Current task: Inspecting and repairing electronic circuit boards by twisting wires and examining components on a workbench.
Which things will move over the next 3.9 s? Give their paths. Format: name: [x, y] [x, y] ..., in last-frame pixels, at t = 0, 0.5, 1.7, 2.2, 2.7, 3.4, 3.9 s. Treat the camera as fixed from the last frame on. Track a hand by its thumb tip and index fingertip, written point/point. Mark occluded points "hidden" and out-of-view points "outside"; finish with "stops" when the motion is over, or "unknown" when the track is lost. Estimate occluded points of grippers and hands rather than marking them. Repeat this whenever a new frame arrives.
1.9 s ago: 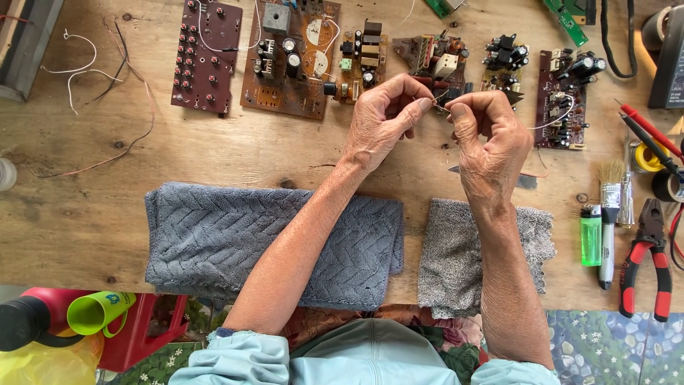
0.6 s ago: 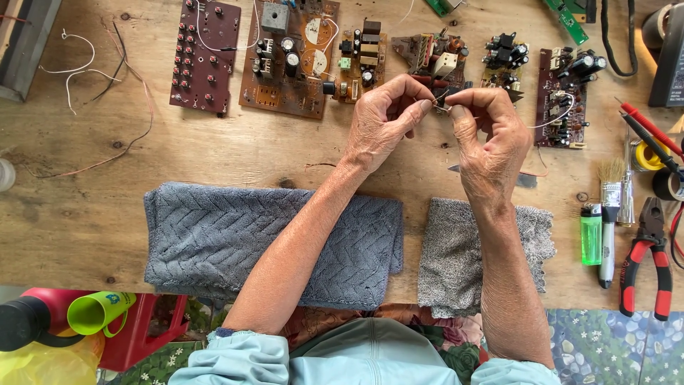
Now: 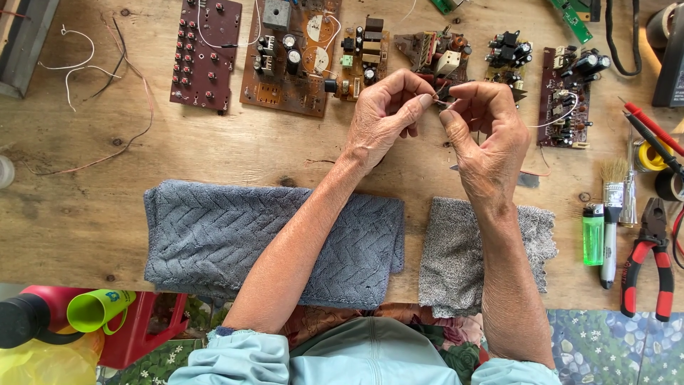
thin twisted wires: [441, 103] [441, 105] [440, 107] [439, 107] [439, 109] [432, 110] [431, 113]
left hand: [434, 97]/[434, 94] [435, 102]/[434, 104] [436, 105]/[435, 107] [436, 105]/[437, 108] [434, 105]/[436, 109] [431, 112]/[435, 114] [427, 117]/[433, 117]
right hand: [439, 105]/[454, 93] [442, 107]/[447, 107] [445, 106]/[447, 110] [444, 108]/[446, 109] [445, 108]/[446, 109] [435, 109]/[437, 113] [432, 109]/[433, 114]

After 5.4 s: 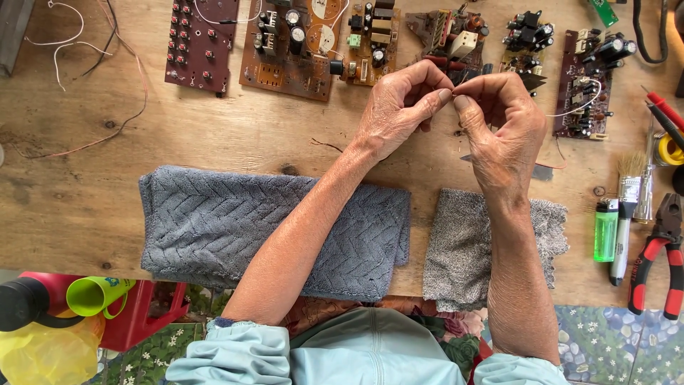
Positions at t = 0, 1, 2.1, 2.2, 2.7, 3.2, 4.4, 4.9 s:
thin twisted wires: [453, 94] [453, 95] [451, 91] [451, 92] [449, 94] [441, 99] stops
left hand: [448, 93]/[449, 96] [450, 91]/[448, 97] [448, 88]/[447, 95] [447, 89]/[447, 95] [446, 89]/[446, 96] [440, 94]/[444, 98] [437, 97]/[441, 102] [435, 99]/[441, 102]
right hand: [458, 94]/[460, 92] [458, 96]/[460, 93] [454, 90]/[457, 92] [453, 91]/[457, 91] [451, 96]/[453, 95] [443, 99]/[446, 97] stops

